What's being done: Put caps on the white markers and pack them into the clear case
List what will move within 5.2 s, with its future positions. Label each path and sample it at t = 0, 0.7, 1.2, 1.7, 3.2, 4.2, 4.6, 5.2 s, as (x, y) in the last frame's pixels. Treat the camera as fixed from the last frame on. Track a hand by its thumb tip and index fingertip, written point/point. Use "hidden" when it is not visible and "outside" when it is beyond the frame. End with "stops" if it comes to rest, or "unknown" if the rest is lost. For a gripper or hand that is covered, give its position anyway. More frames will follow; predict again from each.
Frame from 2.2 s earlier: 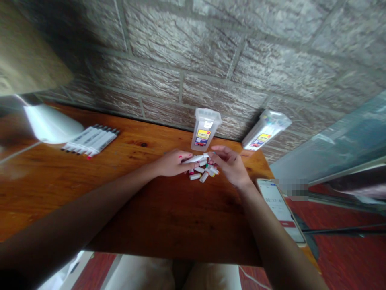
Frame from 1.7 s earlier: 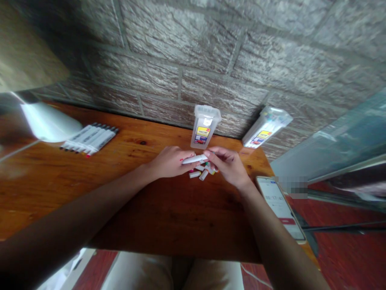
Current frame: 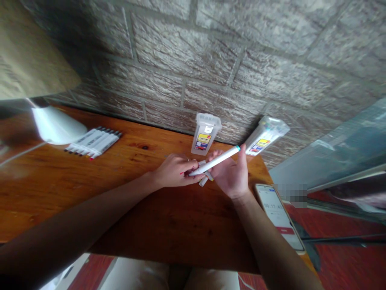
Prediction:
white marker with teal ends: (212, 164) (229, 164) (228, 167) (226, 171) (219, 166) (214, 169) (214, 178) (219, 178)
white marker cap with teal tip: (235, 150) (251, 150) (247, 151) (245, 158) (227, 144) (218, 146) (225, 156) (233, 159)
left hand: (203, 176)/(192, 174) (199, 164)/(188, 169) (195, 161)/(181, 168) stops
right hand: (247, 142)/(216, 155) (263, 141)/(241, 161) (256, 143)/(241, 168) (254, 147)/(240, 170) (229, 145)/(221, 147) (220, 147)/(212, 148) (234, 144)/(221, 163) (235, 147)/(228, 167)

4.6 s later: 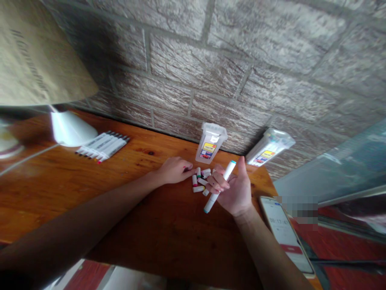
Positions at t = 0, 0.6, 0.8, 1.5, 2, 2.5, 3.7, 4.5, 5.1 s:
white marker with teal ends: (220, 188) (224, 188) (224, 186) (217, 182) (218, 176) (211, 159) (201, 160) (205, 167) (221, 166)
white marker cap with teal tip: (231, 167) (239, 170) (240, 169) (229, 162) (232, 157) (233, 156) (221, 160) (226, 166) (245, 159)
left hand: (199, 169)/(185, 174) (198, 169)/(185, 174) (198, 169)/(185, 174) (198, 166)/(186, 172) (217, 188)/(213, 187) (202, 164)/(204, 158) (202, 165)/(201, 160) (205, 172)/(208, 164) (207, 176)/(204, 173)
right hand: (240, 154)/(226, 173) (241, 158)/(234, 178) (244, 159)/(235, 178) (235, 154)/(224, 169) (230, 156)/(225, 153) (229, 158)/(228, 149) (217, 163)/(216, 155) (209, 171)/(210, 164) (246, 161)/(229, 159)

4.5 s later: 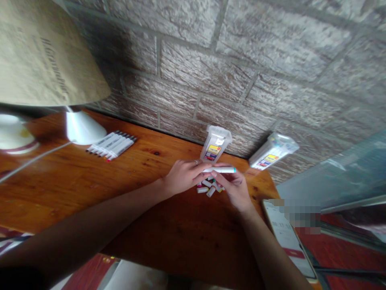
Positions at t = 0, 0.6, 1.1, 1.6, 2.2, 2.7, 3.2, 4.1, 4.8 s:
white marker with teal ends: (210, 170) (226, 170) (233, 176) (236, 174) (239, 179) (236, 177) (235, 177) (236, 179) (234, 176)
white marker cap with teal tip: (230, 170) (250, 164) (258, 170) (261, 170) (264, 176) (261, 171) (260, 170) (260, 174) (258, 170)
left hand: (210, 175)/(212, 167) (212, 180)/(209, 176) (215, 188)/(205, 184) (213, 184)/(202, 185) (213, 187)/(202, 187) (213, 187)/(203, 187) (213, 186)/(203, 186) (213, 190)/(207, 185) (212, 187)/(208, 183)
right hand: (214, 175)/(215, 167) (251, 166)/(234, 163) (273, 166)/(248, 176) (276, 165)/(250, 179) (275, 169)/(252, 184) (275, 165)/(248, 182) (274, 164)/(249, 180) (276, 167)/(250, 186) (270, 163)/(251, 180)

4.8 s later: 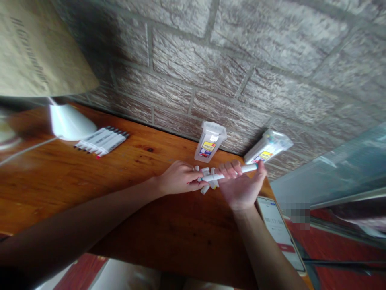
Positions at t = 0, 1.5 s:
white marker with teal ends: (228, 173) (211, 158)
white marker cap with teal tip: (252, 167) (229, 162)
left hand: (206, 184)/(202, 180) (198, 160)/(200, 152)
right hand: (264, 160)/(244, 177) (234, 159)/(230, 159)

